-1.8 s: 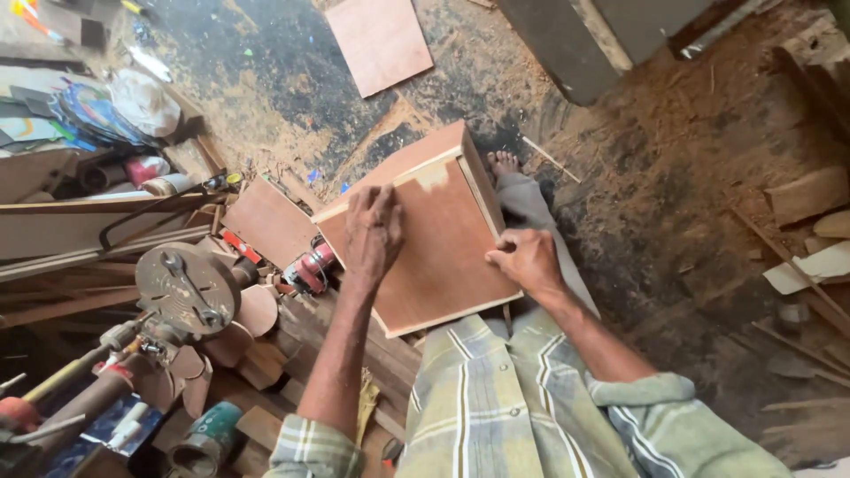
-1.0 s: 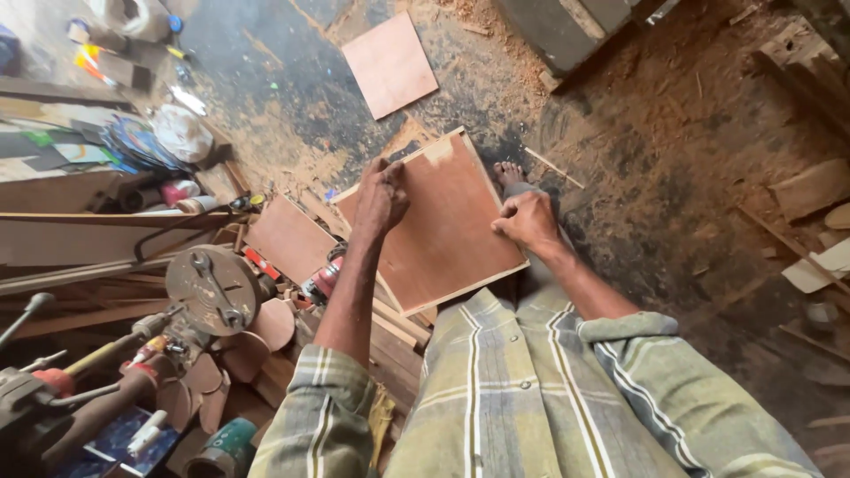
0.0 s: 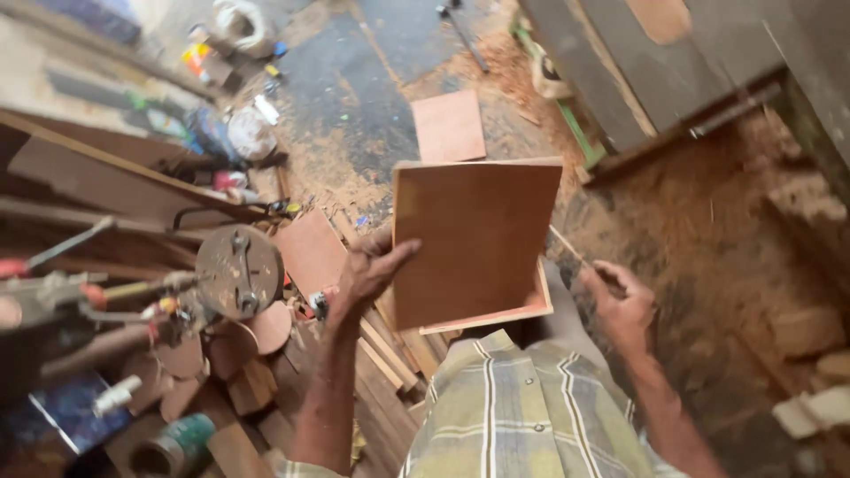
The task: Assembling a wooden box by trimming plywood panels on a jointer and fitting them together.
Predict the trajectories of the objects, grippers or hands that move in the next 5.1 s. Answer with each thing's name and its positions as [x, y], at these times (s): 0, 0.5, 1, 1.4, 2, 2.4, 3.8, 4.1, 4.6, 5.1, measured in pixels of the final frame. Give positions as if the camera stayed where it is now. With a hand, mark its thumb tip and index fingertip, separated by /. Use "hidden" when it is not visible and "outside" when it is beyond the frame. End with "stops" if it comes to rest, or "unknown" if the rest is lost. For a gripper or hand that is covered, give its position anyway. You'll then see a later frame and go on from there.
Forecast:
square plywood panel with a pale corner patch: [474, 243] [484, 258] [484, 241] [481, 242] [479, 230] [479, 230] [478, 250] [472, 247] [471, 241] [476, 241]
left hand: [420, 250]/[418, 252] [428, 273]/[420, 270] [436, 320]/[420, 298] [437, 320]/[421, 299] [441, 307]/[428, 298] [446, 298]/[426, 291] [429, 218]/[418, 209] [406, 239]/[394, 230] [413, 257]/[412, 254] [412, 259]/[412, 255]
right hand: [581, 278]/[595, 262] [551, 297]/[545, 280] [546, 285]/[540, 268] [540, 280]/[543, 273] [544, 264]/[555, 261] [543, 261]/[541, 254] [530, 221]/[523, 194] [527, 214]/[521, 197] [531, 206]/[530, 199] [536, 206]/[543, 204]

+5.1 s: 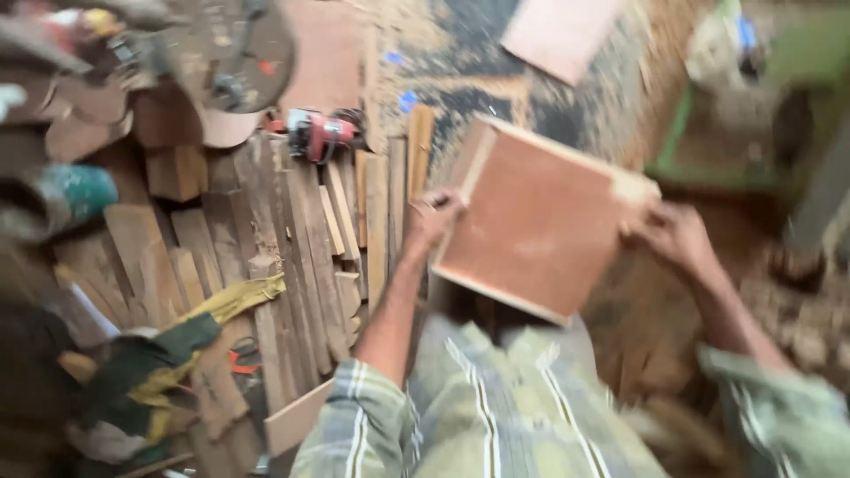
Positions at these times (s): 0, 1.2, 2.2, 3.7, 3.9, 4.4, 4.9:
square plywood panel with a pale corner patch: [542, 223] [537, 233] [538, 230] [556, 259] [558, 240] outside outside
tall open plywood box: [534, 219] [534, 219] [538, 198] [517, 179] stops
left hand: [462, 202]/[461, 195] [512, 171]/[522, 142] [472, 222]/[454, 193] [507, 292]/[503, 276] [504, 304]/[494, 284] outside/[823, 374] outside
right hand: [628, 227]/[634, 227] [595, 313]/[595, 302] [610, 258]/[610, 241] [629, 235]/[617, 234] [756, 279]/[718, 275] outside outside

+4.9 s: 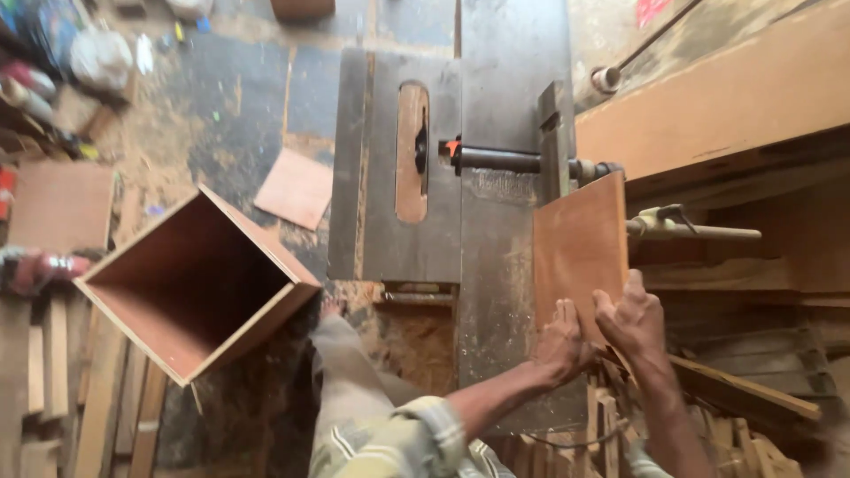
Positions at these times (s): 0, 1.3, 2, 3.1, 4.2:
square plywood panel with a pale corner patch: [580, 259] [581, 133] [545, 75] [203, 337] [201, 335]
left hand: [593, 350]/[564, 297] [582, 201]/[570, 178] [478, 361]/[475, 357] [199, 421]/[197, 406] [199, 427]/[183, 408]
right hand: [604, 293]/[622, 283] [605, 146]/[620, 141] [580, 129]/[591, 119] [258, 330]/[254, 297] [272, 325]/[268, 296]

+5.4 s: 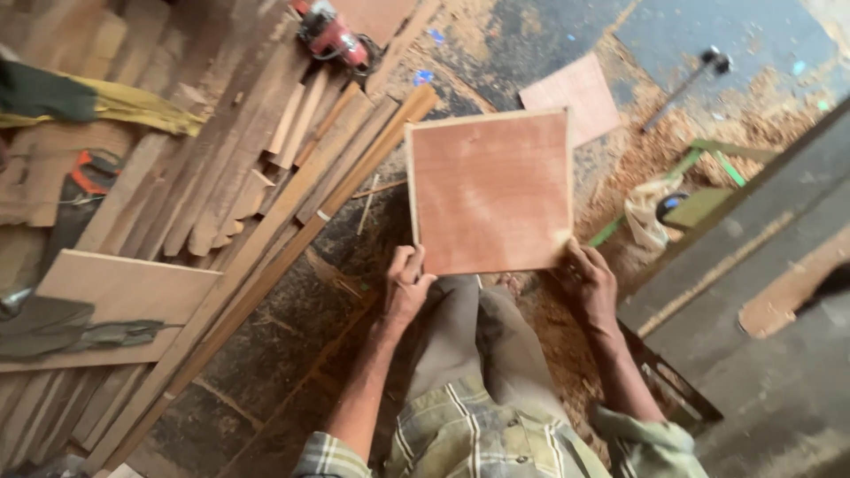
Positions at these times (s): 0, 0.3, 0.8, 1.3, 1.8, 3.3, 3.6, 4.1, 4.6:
square plywood panel with a pale corner patch: [491, 194] [494, 192] [494, 185] [498, 190] [506, 195] [550, 242] [639, 401] outside outside
left hand: [434, 278]/[424, 246] [436, 275]/[426, 244] [434, 273]/[421, 248] [433, 269]/[427, 243] [441, 270]/[434, 242] [449, 254]/[470, 247] [570, 352]/[582, 344] outside outside
right hand: [556, 268]/[570, 239] [561, 262]/[566, 248] [562, 266]/[572, 249] [563, 262]/[571, 253] [564, 268]/[574, 252] [585, 337]/[594, 325] outside/[726, 444] outside outside

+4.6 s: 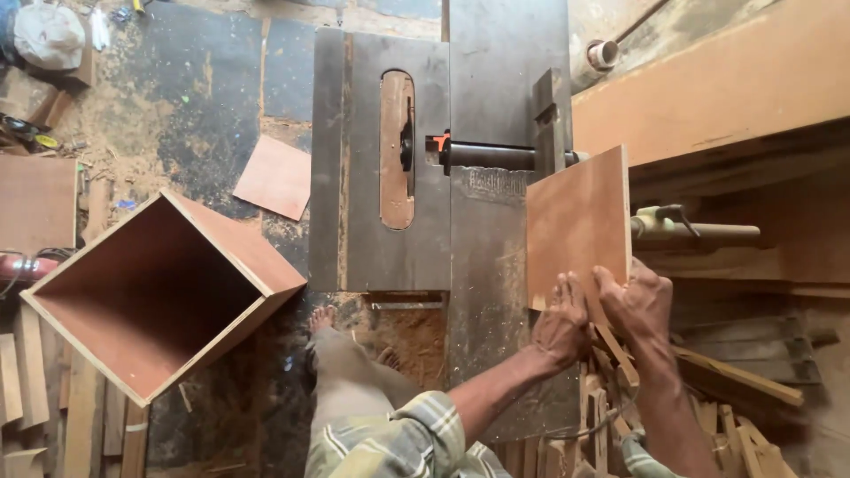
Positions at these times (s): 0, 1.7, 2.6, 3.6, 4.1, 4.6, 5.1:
square plywood panel with a pale corner patch: [578, 228] [582, 81] [291, 286] [135, 403] [110, 368] [153, 373] [168, 372]
right hand: [603, 268]/[608, 264] [604, 97]/[629, 92] [393, 271]/[379, 270] [181, 381]/[193, 371] [124, 302]/[115, 278] [155, 302]/[139, 288] [181, 297]/[169, 283]

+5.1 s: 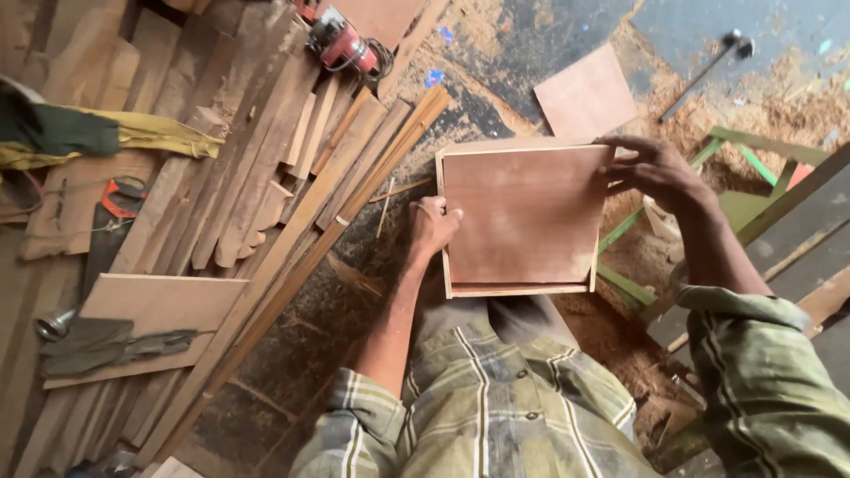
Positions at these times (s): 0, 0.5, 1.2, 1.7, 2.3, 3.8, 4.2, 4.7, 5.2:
square plywood panel with a pale corner patch: [523, 216] [535, 222] [531, 226] hidden hidden [535, 216] [529, 225] [542, 230] [538, 241]
tall open plywood box: [519, 216] [519, 216] [519, 216] [519, 178] [526, 183] [537, 212] stops
left hand: [457, 211]/[445, 215] [470, 153]/[445, 136] [464, 155]/[450, 140] [466, 139]/[443, 121] [447, 140]/[443, 111] [469, 205]/[469, 196] [478, 209]/[477, 196] [476, 153]/[441, 132] [479, 166]/[460, 154]
right hand: [611, 169]/[601, 138] [607, 178]/[606, 149] [604, 167]/[597, 146] [545, 243]/[537, 233] [485, 237]/[484, 235] [606, 171]/[616, 123] [609, 189]/[612, 150] [607, 178]/[610, 152] [605, 172]/[599, 179]

